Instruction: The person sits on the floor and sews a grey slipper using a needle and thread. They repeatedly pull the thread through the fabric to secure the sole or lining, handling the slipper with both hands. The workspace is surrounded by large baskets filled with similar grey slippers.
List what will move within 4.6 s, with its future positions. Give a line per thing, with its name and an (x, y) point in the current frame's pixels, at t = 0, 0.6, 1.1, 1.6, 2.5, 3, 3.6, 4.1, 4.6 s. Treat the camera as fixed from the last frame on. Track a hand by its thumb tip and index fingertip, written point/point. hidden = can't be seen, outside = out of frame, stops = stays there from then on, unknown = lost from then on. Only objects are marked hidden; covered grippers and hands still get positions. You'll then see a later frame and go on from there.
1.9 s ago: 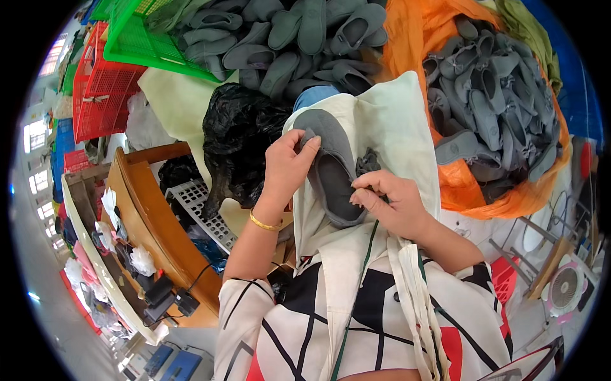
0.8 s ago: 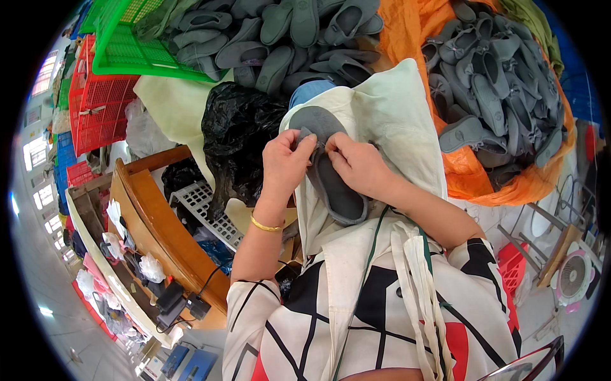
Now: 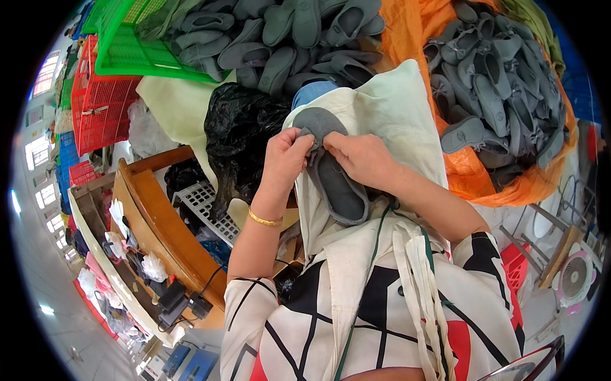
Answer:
grey slipper with bow: (331, 167) (332, 166) (332, 167) (333, 176) (334, 166) (334, 165) (335, 166) (338, 168) (320, 174)
right hand: (334, 150)/(333, 146) (334, 152)/(332, 147) (331, 152)/(331, 146) (316, 139)/(318, 133) (350, 113)/(349, 121) (377, 128)/(375, 118) (349, 161)/(362, 159) (348, 163)/(361, 164) (352, 178)/(364, 183)

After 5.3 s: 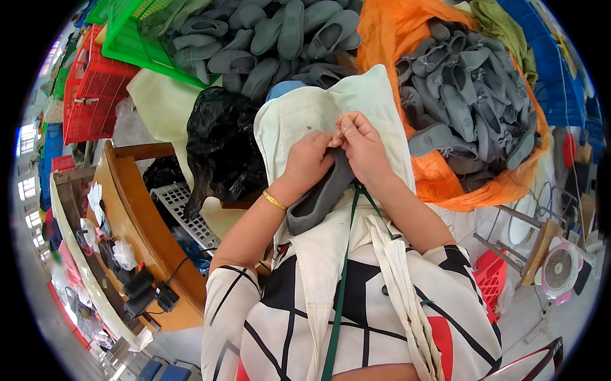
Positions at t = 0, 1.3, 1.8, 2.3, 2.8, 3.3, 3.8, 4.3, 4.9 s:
grey slipper with bow: (322, 190) (331, 194) (325, 196) (331, 193) (332, 192) (333, 191) (330, 193) (326, 198) (336, 194)
sewing needle with thread: hidden hidden (343, 163) (346, 174) (350, 186) (355, 202) (349, 163) hidden hidden
left hand: (328, 153)/(334, 142) (343, 174)/(334, 172) (339, 165)/(338, 165) (338, 167)/(333, 171) (346, 169)/(331, 169) (355, 170)/(340, 179) (343, 168)/(340, 173) (342, 162)/(343, 166) (345, 168)/(343, 164)
right hand: (347, 118)/(339, 123) (362, 168)/(361, 165) (350, 167)/(350, 164) (366, 153)/(369, 151) (369, 159)/(371, 158) (363, 215)/(362, 210) (358, 164)/(359, 163) (347, 166)/(348, 162) (362, 152)/(364, 151)

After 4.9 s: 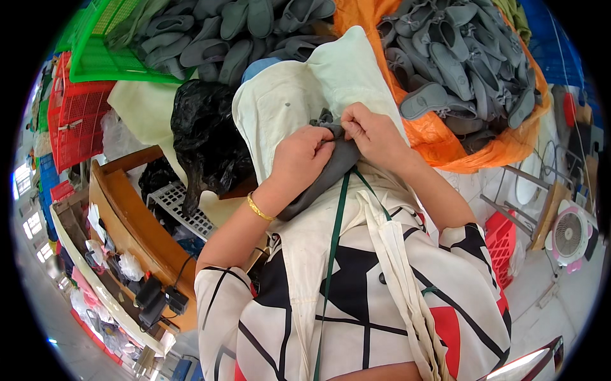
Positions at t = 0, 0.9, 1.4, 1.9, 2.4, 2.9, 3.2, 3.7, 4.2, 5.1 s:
grey slipper with bow: (325, 173) (318, 170) (320, 169) (318, 171) (318, 172) (320, 171) (316, 183) (325, 164) (315, 143) (300, 148)
thread snips on green strap: hidden (355, 172) (386, 153) (347, 138) (348, 137) (356, 152) (358, 158) (360, 166) stops
left hand: (331, 144)/(329, 139) (328, 130)/(324, 129) (329, 129)/(331, 131) (330, 131)/(331, 135) (330, 132)/(332, 135) (326, 135)/(325, 141) (332, 150)/(329, 149) (323, 153)/(316, 156) (325, 165)/(324, 156) (311, 151)/(317, 152)
right hand: (347, 124)/(349, 123) (366, 135)/(383, 122) (386, 159)/(382, 145) (349, 146)/(356, 137) (348, 145)/(359, 140) (354, 163)/(367, 153) (347, 136)/(348, 137) (388, 106)/(385, 108) (363, 114)/(360, 114) (338, 137)/(342, 139)

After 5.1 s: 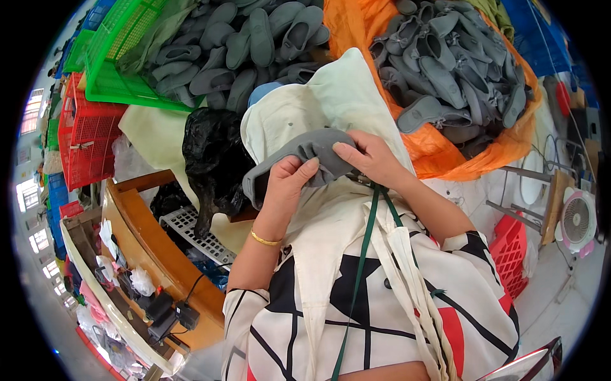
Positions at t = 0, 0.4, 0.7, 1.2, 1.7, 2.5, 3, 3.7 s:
grey slipper with bow: (304, 160) (355, 87) (469, 40) (461, 51) stops
grey fabric bow: hidden (324, 160) (326, 164) (314, 144) (326, 150) (334, 160) (333, 176) (335, 183)
left hand: (314, 162)/(319, 164) (298, 128)/(303, 122) (321, 147)/(317, 140) (301, 143)/(298, 140) (313, 165)/(313, 157) (321, 164)/(322, 157) (322, 177)/(321, 164) (324, 184)/(323, 170)
right hand: (337, 149)/(342, 152) (414, 92)/(400, 91) (429, 91)/(416, 91) (338, 129)/(333, 136) (332, 141)/(329, 148) (336, 151)/(333, 147) (346, 169)/(338, 166) (344, 175)/(336, 173)

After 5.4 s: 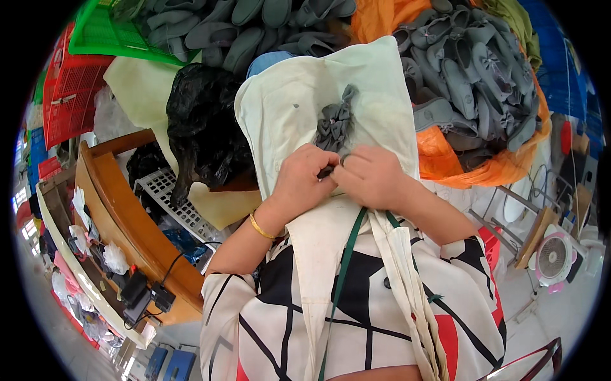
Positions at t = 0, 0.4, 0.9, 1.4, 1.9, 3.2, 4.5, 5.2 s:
grey slipper: (277, 50) (277, 50) (277, 50) (277, 50) (280, 68) (294, 134) (296, 131) (297, 136)
grey fabric bow: (327, 170) (342, 148) (342, 133) (392, 69) (389, 72) (313, 136) (301, 144) (308, 149)
sewing needle with thread: hidden hidden hidden (398, 72) (398, 71) hidden (314, 130) (322, 137)
left hand: (337, 173)/(336, 163) (333, 152)/(332, 146) (343, 142)/(342, 139) (270, 63)/(271, 64) (281, 73)/(280, 74) (315, 141)/(315, 130) (303, 129)/(304, 128) (311, 136)/(314, 133)
right hand: (345, 177)/(343, 171) (373, 162)/(374, 167) (358, 141)/(359, 128) (402, 78)/(402, 76) (395, 79)/(399, 75) (329, 130)/(327, 127) (331, 141)/(326, 139) (330, 139)/(328, 143)

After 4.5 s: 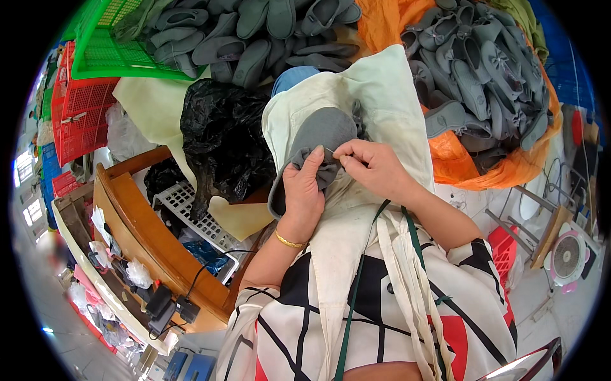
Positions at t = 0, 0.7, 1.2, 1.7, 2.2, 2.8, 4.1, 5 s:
grey slipper: (311, 152) (313, 157) (314, 153) (312, 153) (308, 155) (297, 145) (351, 138) (350, 137)
grey fabric bow: (317, 166) (324, 170) (320, 167) (317, 166) (320, 169) (340, 159) (350, 158) (351, 163)
sewing needle with thread: (329, 150) (337, 156) (334, 155) (333, 154) (330, 145) (353, 162) (399, 147) (358, 168)
left hand: (318, 150)/(319, 149) (327, 156)/(329, 153) (319, 150)/(321, 145) (318, 149)/(319, 146) (322, 151)/(325, 147) (348, 167)/(346, 161) (346, 167)/(350, 165) (344, 165)/(349, 163)
right hand: (346, 161)/(341, 159) (345, 158)/(343, 161) (345, 158)/(342, 154) (343, 157)/(339, 152) (335, 147)/(338, 142) (361, 160)/(363, 159) (405, 149)/(399, 147) (369, 175)/(361, 170)

